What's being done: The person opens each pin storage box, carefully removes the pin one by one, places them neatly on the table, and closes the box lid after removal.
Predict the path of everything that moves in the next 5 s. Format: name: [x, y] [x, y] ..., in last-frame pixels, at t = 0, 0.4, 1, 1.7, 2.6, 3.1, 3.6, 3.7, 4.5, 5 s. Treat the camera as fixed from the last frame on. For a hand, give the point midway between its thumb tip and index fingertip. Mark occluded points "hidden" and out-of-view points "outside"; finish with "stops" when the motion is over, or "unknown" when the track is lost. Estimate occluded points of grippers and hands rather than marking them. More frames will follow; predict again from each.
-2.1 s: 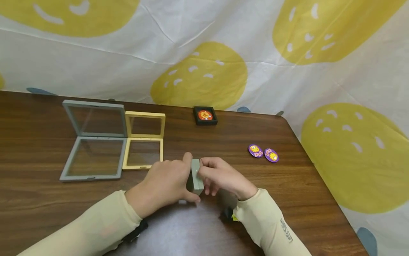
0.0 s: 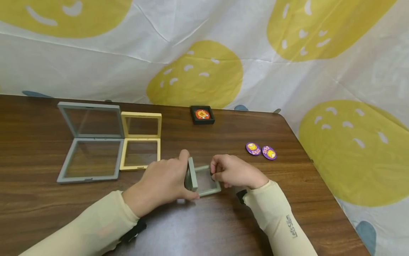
round yellow pin: hidden [201, 181] [201, 181] [202, 179] [207, 174] [252, 157] [272, 157] [273, 158] [275, 167] [275, 168]
right hand: [209, 173] [211, 175] [211, 175] [196, 181] [205, 173] [243, 157] [262, 157] [265, 158] [264, 159] [207, 175]

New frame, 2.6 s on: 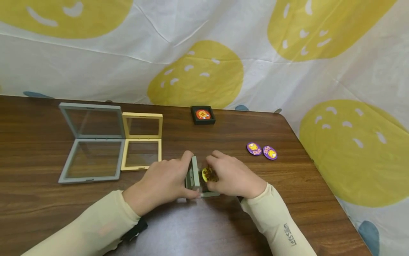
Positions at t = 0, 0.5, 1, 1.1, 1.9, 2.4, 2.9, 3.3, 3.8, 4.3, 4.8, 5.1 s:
small gray-green display box: [197, 178] [201, 179] [201, 179] [201, 179] [201, 179] [199, 179] [200, 179] [203, 175] [203, 154] [192, 143] stops
round yellow pin: [208, 174] [253, 157] [273, 157] [274, 158] [276, 167] stops
left hand: [192, 176] [193, 175] [192, 175] [192, 175] [193, 175] [193, 175] [193, 175] [187, 182] [184, 184] [186, 171] stops
right hand: [206, 173] [244, 157] [263, 157] [266, 158] [265, 159] [208, 176] [206, 181] [213, 175] [207, 170] [199, 164] [198, 167] [197, 167]

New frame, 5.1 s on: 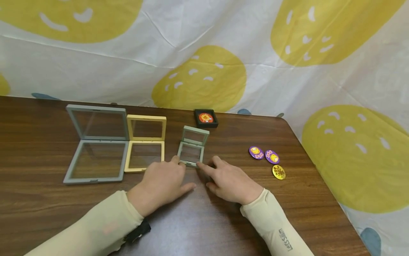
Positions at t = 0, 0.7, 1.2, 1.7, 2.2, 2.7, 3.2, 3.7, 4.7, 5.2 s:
small gray-green display box: [192, 146] [186, 144] [181, 143] stops
small black display box: [206, 118] [206, 118] [206, 118] [206, 118] [206, 118] [206, 118] [206, 118] [205, 118] [210, 171] [207, 175]
left hand: [186, 174] [182, 173] [179, 173] [178, 173] [177, 170] [191, 206] [193, 213] stops
right hand: [199, 170] [200, 170] [200, 170] [200, 170] [201, 170] [202, 167] [209, 138] [203, 132] [210, 181] [207, 189]

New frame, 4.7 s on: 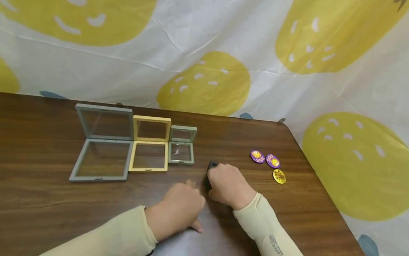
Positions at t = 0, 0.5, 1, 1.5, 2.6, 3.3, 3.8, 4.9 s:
left hand: [194, 215] [194, 215] [193, 216] [193, 216] [201, 203] [201, 200] stops
right hand: [212, 183] [209, 190] [207, 188] [207, 188] [211, 177] [219, 158] [217, 176] [213, 182]

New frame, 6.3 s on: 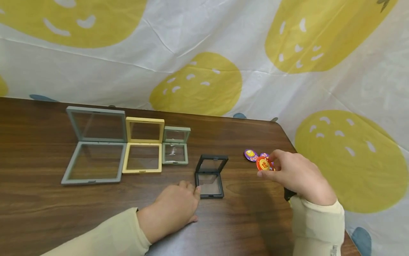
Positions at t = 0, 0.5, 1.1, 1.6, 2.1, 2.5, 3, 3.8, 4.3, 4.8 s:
round red pin: [264, 164] [276, 161] [272, 162] [264, 164] [262, 165] [260, 167] [260, 167] [258, 169] [255, 171] [255, 171]
right hand: [256, 166] [266, 163] [262, 164] [256, 165] [255, 167] [253, 168] [255, 170] [252, 171] [249, 169] [248, 173]

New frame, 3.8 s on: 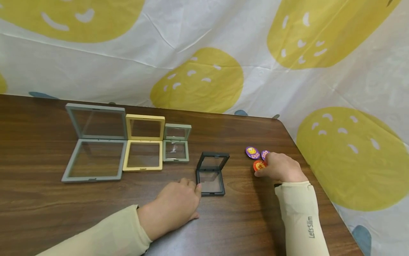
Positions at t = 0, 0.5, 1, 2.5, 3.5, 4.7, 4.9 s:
small black display box: [211, 173] [211, 173] [211, 173] [207, 160] [202, 146] [200, 139] [200, 139]
left hand: [197, 196] [197, 196] [197, 196] [191, 202] stops
right hand: [254, 169] [251, 166] [250, 170] [210, 177] [201, 166] [199, 159] [198, 160]

